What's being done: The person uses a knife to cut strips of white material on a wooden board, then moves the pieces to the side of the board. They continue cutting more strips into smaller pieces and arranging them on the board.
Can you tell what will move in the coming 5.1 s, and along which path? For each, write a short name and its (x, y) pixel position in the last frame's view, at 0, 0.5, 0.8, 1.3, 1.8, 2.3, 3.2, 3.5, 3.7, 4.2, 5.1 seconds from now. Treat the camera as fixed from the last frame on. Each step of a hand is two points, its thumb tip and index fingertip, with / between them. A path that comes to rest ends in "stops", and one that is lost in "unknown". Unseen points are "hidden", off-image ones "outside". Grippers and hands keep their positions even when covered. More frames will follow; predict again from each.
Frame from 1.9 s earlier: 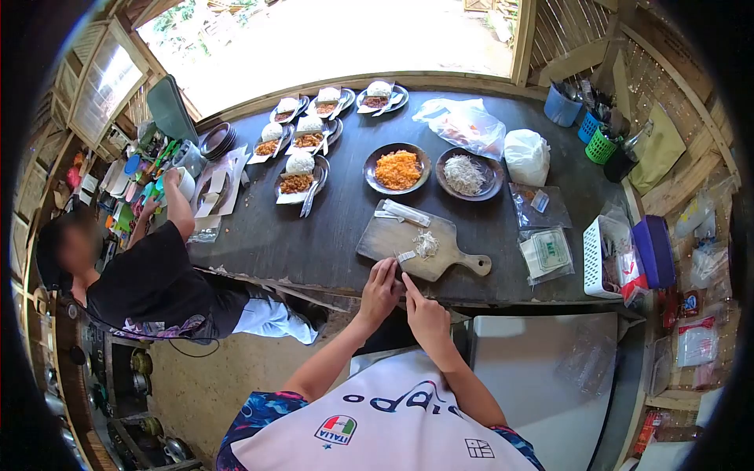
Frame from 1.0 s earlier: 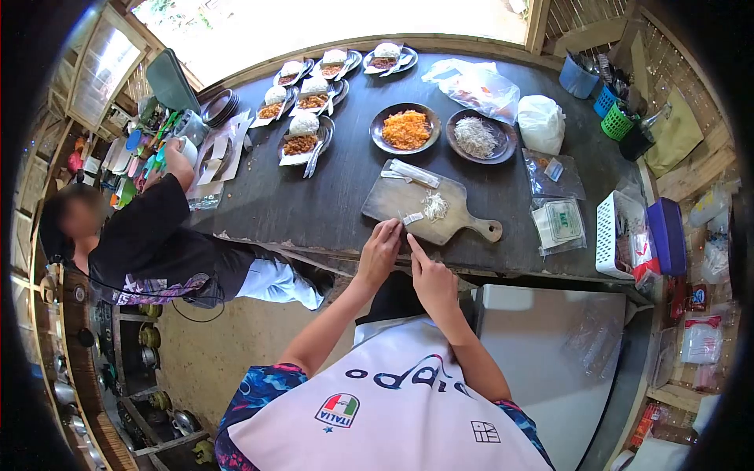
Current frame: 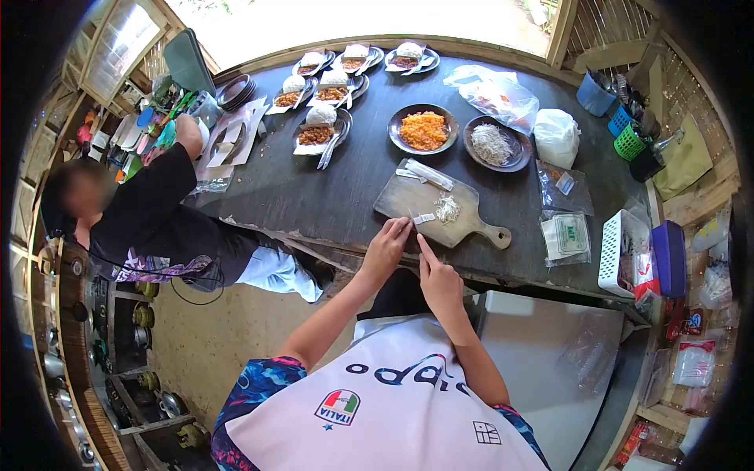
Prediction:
kitchen knife with dark handle: (417, 231) (420, 228) (447, 227) (431, 227) (420, 229) (416, 222) (418, 225) (416, 223) (417, 224) (415, 221) (413, 212)
flat white strip: (418, 220) (419, 220) (412, 222) (413, 210) stops
left hand: (401, 243)/(409, 222) (402, 239)/(411, 221) (402, 236)/(412, 220) (404, 220)/(411, 206) (404, 218)/(413, 206) (397, 229)/(410, 204) (402, 231)/(409, 203) stops
right hand: (420, 259)/(420, 234) (426, 250)/(424, 231) (447, 250)/(450, 233) (435, 250)/(440, 229) (420, 257)/(425, 235) (416, 254)/(420, 225) (414, 256)/(418, 231) (413, 252)/(416, 227) (414, 252)/(417, 227) (410, 247)/(414, 224) (409, 239)/(414, 217)

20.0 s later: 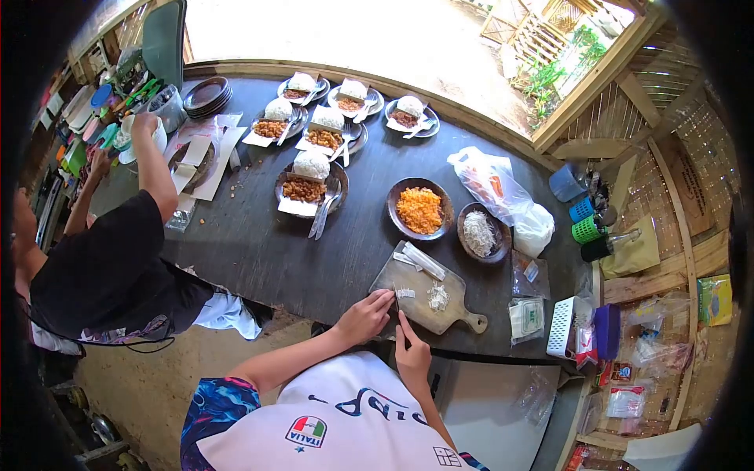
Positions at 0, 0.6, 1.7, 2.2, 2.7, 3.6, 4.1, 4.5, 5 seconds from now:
kitchen knife with dark handle: (398, 306) (397, 306) (397, 308) (398, 305) (403, 324) (433, 316) (426, 323) (422, 321) (417, 319)
thin white strip: (405, 259) (405, 259) (405, 259) (405, 259) (405, 259) (405, 259) (407, 271) (408, 281) hidden
left hand: (387, 316)/(392, 297) (385, 317)/(392, 298) (386, 314)/(390, 297) (385, 313)/(391, 297) (382, 295)/(388, 287) (401, 283)/(395, 277) (421, 271)/(414, 263) (419, 285)/(413, 283) (406, 299)/(407, 292)
right hand: (398, 328)/(401, 311) (397, 329)/(401, 313) (398, 332)/(401, 315) (401, 327)/(402, 309) (404, 349)/(408, 330) (424, 336)/(435, 317) (418, 344)/(430, 326) (416, 339)/(428, 320) (413, 337)/(422, 318)

